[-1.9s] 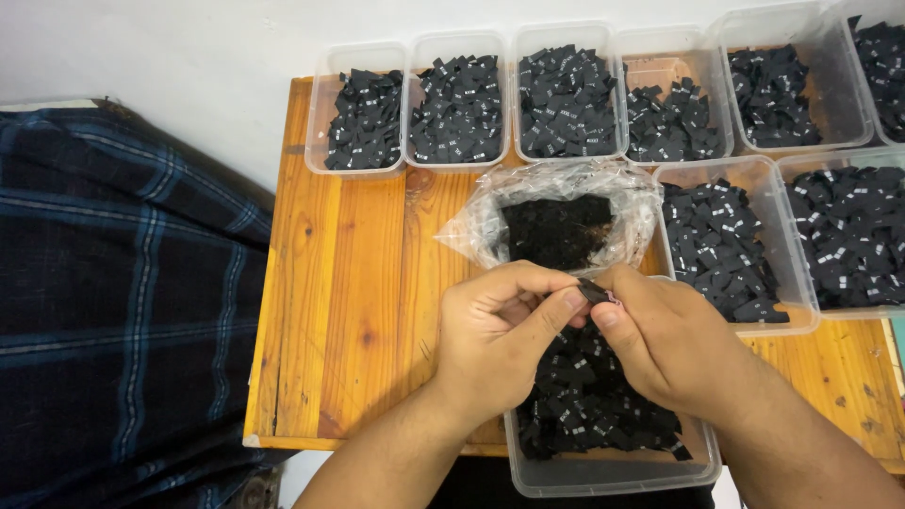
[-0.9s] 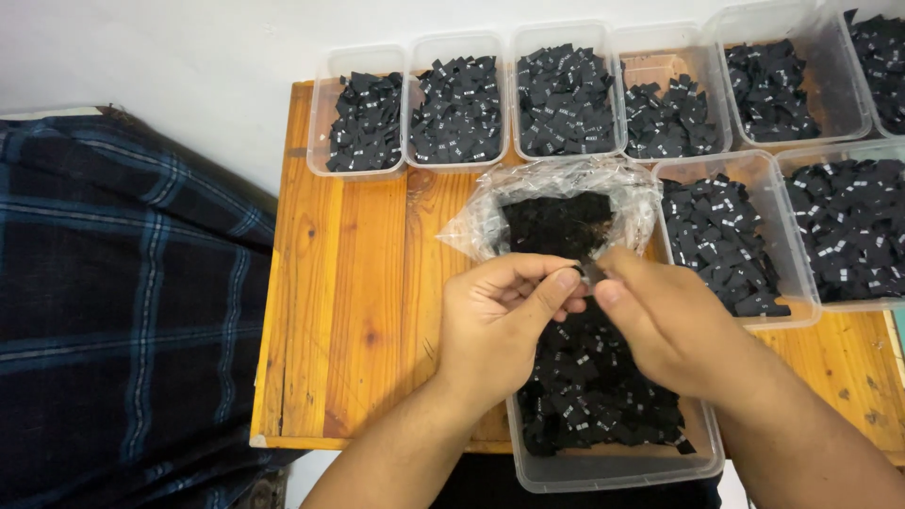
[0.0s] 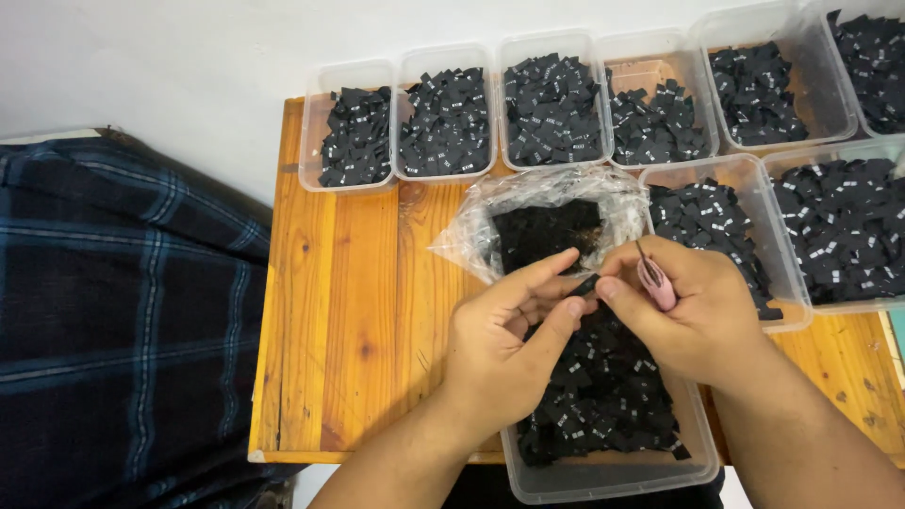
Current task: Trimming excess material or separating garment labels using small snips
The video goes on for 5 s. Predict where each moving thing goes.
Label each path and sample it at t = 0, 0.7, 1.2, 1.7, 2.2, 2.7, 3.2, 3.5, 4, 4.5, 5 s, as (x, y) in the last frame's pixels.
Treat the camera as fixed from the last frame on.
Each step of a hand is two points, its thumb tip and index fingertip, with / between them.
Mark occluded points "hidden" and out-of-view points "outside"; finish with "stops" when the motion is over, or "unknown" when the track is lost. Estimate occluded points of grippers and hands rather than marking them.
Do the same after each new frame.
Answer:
pink-handled thread snips: (653, 277) (671, 270) (668, 270) (674, 251) (664, 249) (663, 254) (671, 257) (665, 267) (683, 252) (667, 289) (638, 295)
small black garment label: (585, 284) (473, 205) hidden hidden hidden hidden hidden hidden hidden hidden hidden
small black garment label: hidden hidden hidden hidden hidden hidden hidden (565, 328) (569, 326) (569, 310) (583, 297)
left hand: (580, 309)/(576, 256) (463, 224)/(453, 209) (343, 180)/(341, 170) (492, 239)/(496, 236) (545, 361)/(537, 340) (544, 345)/(544, 347) (558, 316)/(563, 310) (559, 331)/(568, 328) (566, 321)/(580, 321) (571, 317)/(578, 271) (570, 291)/(577, 286)
right hand: (607, 284)/(607, 285) (624, 281)/(617, 230) (624, 276)/(618, 227) (641, 247)/(621, 235) (631, 245)/(612, 228) (626, 249)/(609, 231) (615, 302)/(623, 256) (624, 297)/(639, 279) (635, 270)/(636, 256) (610, 304)/(604, 284) (578, 315)/(587, 284)

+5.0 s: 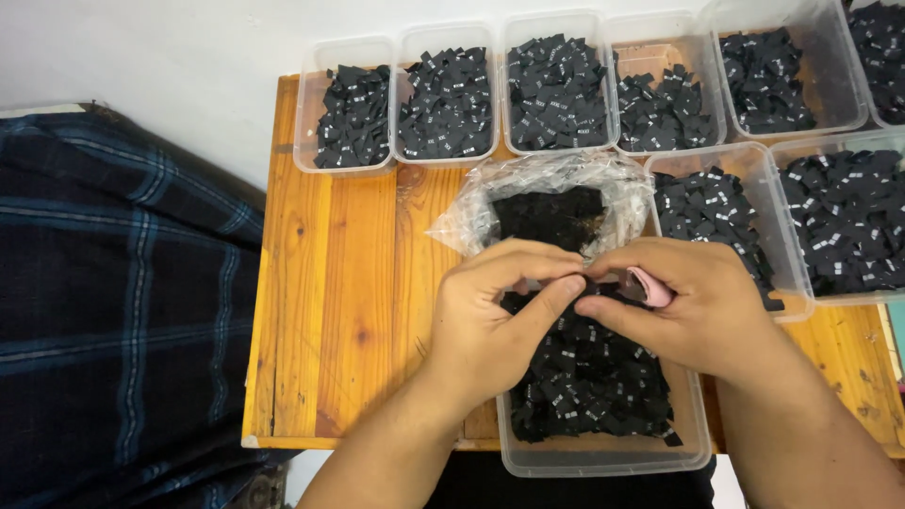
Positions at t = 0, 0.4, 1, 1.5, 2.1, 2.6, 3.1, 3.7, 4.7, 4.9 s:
pink-handled thread snips: (645, 286) (640, 294) (648, 289) (649, 289) (653, 292) (662, 291) (649, 302) (672, 281) (673, 271) (672, 271)
small black garment label: (588, 287) (583, 290) (584, 288) (583, 287) (587, 287) (595, 293) (606, 320) (593, 290) (596, 286) (597, 284)
left hand: (577, 280)/(584, 275) (572, 277)/(573, 282) (561, 268)/(564, 266) (571, 281)/(570, 278) (573, 280)/(577, 274) (559, 289)/(589, 262) (594, 319)/(604, 305) (585, 300)/(589, 286) (589, 294)/(588, 294) (593, 295)/(592, 295)
right hand: (582, 305)/(592, 273) (585, 303)/(593, 294) (589, 297)/(599, 289) (590, 298)/(598, 294) (594, 294)/(601, 295) (611, 294)/(612, 300) (603, 314)/(598, 315) (600, 294)/(608, 293) (607, 286)/(611, 288) (608, 289)/(612, 291)

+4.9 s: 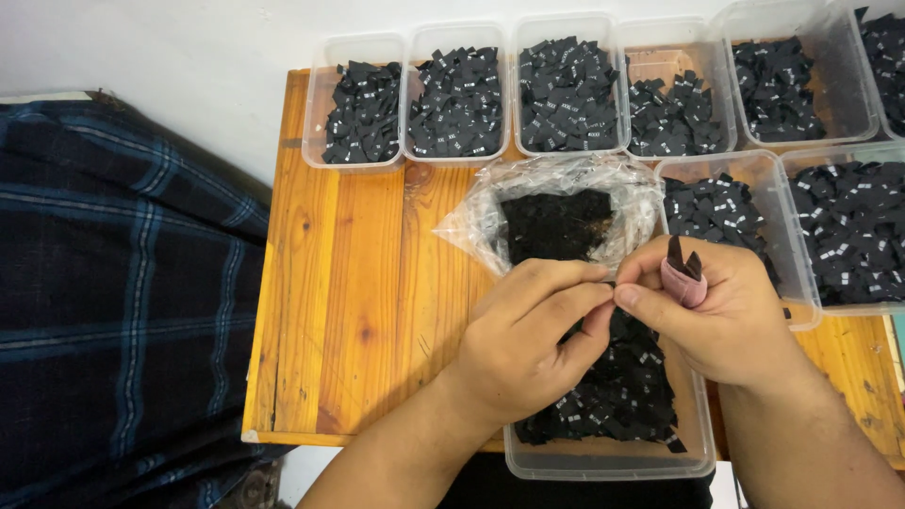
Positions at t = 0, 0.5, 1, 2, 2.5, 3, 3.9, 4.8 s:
pink-handled thread snips: (683, 274) (681, 275) (645, 273) (632, 279) (629, 280) (624, 283) (658, 266) (670, 284)
small black garment label: (609, 286) (606, 290) (577, 276) (579, 276) (580, 274) (577, 273) (560, 280) (601, 285)
left hand: (607, 296)/(606, 295) (594, 294)/(597, 296) (577, 284)/(564, 270) (577, 285)/(566, 258) (577, 282)/(569, 261) (574, 282)/(567, 256) (583, 287)/(562, 256) (596, 292)/(596, 285)
right hand: (618, 291)/(622, 293) (621, 285)/(621, 286) (627, 283)/(608, 246) (611, 288)/(599, 251) (612, 288)/(597, 261) (607, 291)/(594, 266) (644, 276)/(624, 244) (617, 285)/(615, 283)

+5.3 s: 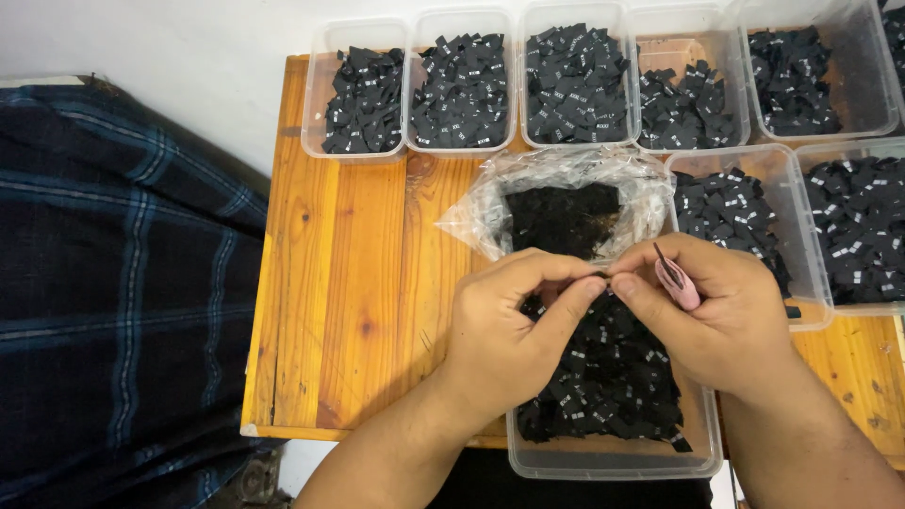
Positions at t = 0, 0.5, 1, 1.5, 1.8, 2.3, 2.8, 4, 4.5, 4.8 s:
pink-handled thread snips: (674, 279) (621, 282) (619, 287) (619, 287) (620, 287) (620, 287) (626, 281) (624, 286) (668, 277) (663, 282)
small black garment label: (602, 277) (561, 260) (564, 266) (565, 268) (566, 268) (566, 268) (571, 263) (574, 269) (575, 264) (581, 277)
left hand: (595, 282)/(598, 276) (562, 266)/(565, 264) (566, 272)/(569, 272) (567, 274)/(570, 274) (568, 275)/(569, 275) (568, 274)/(571, 275) (569, 271)/(576, 264) (576, 273)/(576, 275) (575, 271)/(577, 253) (582, 281)/(572, 272)
right hand: (623, 280)/(617, 274) (623, 295)/(598, 270) (616, 299)/(600, 284) (615, 299)/(597, 287) (613, 299)/(597, 284) (614, 297)/(598, 288) (625, 290)/(605, 284) (619, 293)/(606, 284) (624, 286)/(625, 266) (620, 289)/(612, 271)

